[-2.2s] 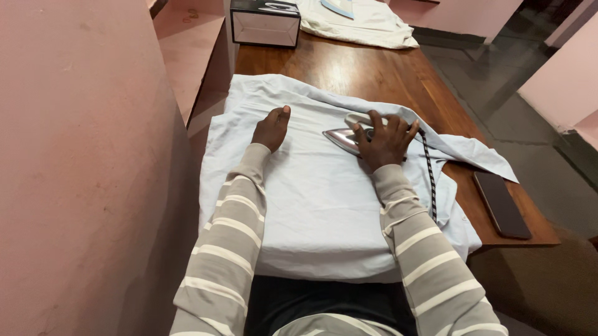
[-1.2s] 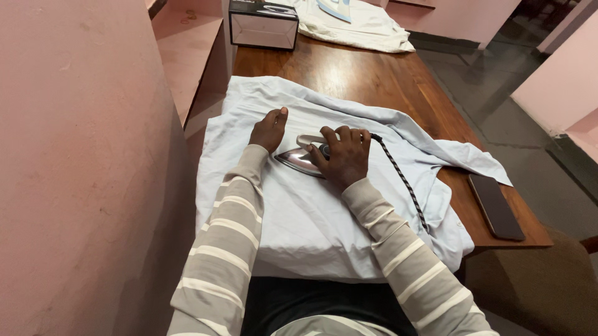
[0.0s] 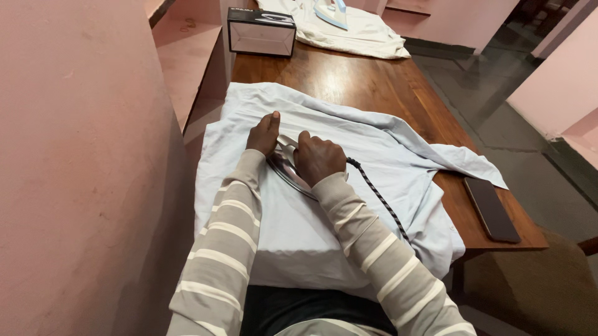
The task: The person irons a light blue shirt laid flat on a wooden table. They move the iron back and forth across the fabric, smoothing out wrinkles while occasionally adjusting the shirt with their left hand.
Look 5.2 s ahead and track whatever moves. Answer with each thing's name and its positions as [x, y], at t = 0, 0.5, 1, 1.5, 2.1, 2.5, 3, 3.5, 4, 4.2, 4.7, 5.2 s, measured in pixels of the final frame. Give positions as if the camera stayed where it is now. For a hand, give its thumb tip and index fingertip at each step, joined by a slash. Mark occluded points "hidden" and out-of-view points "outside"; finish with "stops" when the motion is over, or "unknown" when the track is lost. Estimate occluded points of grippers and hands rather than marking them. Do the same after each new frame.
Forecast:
chrome and grey iron with braided cord: [301, 170] [318, 165] [378, 166] [374, 165] [318, 156] [318, 157] [338, 162] [382, 167] [372, 166] [352, 163] [314, 157] [316, 165]
left hand: [278, 113]/[276, 117] [281, 114]/[278, 118] [284, 116]/[279, 119] [303, 124]/[297, 123] [305, 124]/[296, 131] [299, 123]/[293, 130] [309, 128]/[298, 129] [306, 126]/[299, 134] [305, 126]/[299, 134] [305, 125]/[298, 133] [290, 120]/[291, 129] [292, 119]/[290, 132]
right hand: [298, 150]/[308, 150] [315, 147]/[325, 145] [376, 150]/[384, 146] [373, 150]/[380, 146] [300, 137]/[316, 127] [299, 137]/[310, 141] [328, 148]/[339, 153] [378, 154]/[385, 146] [367, 152]/[373, 145] [348, 147]/[354, 142] [312, 137]/[319, 138] [312, 148]/[322, 142]

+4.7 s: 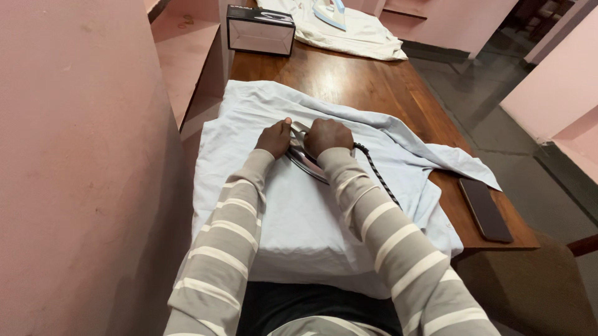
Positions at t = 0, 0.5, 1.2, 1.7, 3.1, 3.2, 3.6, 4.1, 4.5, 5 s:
chrome and grey iron with braided cord: [313, 156] [315, 164] [360, 167] [383, 169] [309, 169] [310, 169] [348, 176] [379, 176] [376, 178] [332, 173]
right hand: [311, 136]/[318, 137] [311, 147]/[321, 141] [359, 154]/[368, 146] [384, 161]/[383, 148] [306, 165]/[308, 144] [308, 165]/[313, 144] [354, 171]/[347, 158] [383, 169]/[384, 161] [381, 181]/[381, 164] [336, 172]/[344, 155]

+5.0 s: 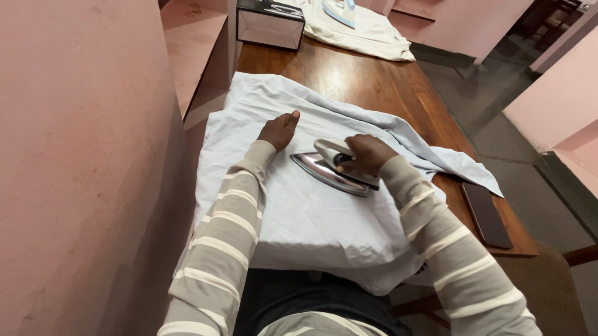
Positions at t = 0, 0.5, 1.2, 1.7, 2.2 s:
chrome and grey iron with braided cord: [336, 170] [315, 167] [343, 178] [384, 174] [358, 166]
right hand: [340, 170]/[349, 153] [305, 163]/[321, 144] [343, 154]/[355, 153] [387, 150]/[402, 157] [360, 139]/[369, 147]

